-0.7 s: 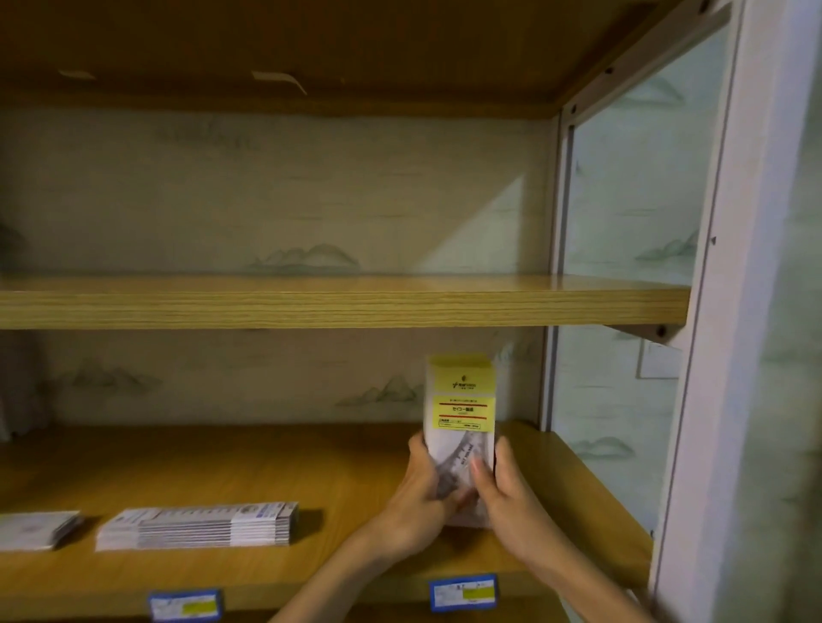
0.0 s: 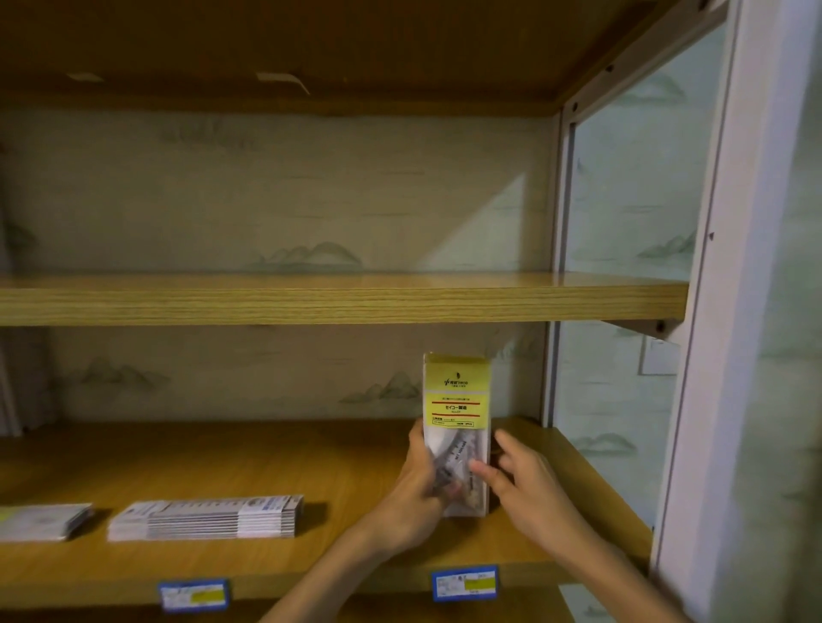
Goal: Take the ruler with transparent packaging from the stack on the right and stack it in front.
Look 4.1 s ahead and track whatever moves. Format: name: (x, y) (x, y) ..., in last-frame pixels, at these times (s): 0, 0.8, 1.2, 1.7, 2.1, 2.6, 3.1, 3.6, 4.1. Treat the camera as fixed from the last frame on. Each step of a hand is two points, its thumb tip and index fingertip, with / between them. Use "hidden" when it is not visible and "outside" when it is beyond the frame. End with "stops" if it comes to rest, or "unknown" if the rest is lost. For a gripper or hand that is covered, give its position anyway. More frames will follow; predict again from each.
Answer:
stack of rulers in clear and yellow packaging: (456, 434) (485, 427) (487, 434) (477, 482) (476, 496) (478, 500) stops
left hand: (460, 486)/(446, 409) (477, 485)/(455, 426) (459, 497)/(445, 433) (423, 518)/(438, 468) (422, 523)/(445, 488) (427, 533)/(443, 475) (428, 534)/(445, 473) stops
right hand: (468, 462)/(465, 442) (469, 455)/(478, 437) (461, 463)/(479, 451) (475, 452)/(485, 440) (474, 537)/(456, 478) (485, 536)/(457, 466) (513, 534)/(478, 482) (511, 538)/(475, 475) (514, 536)/(476, 474)

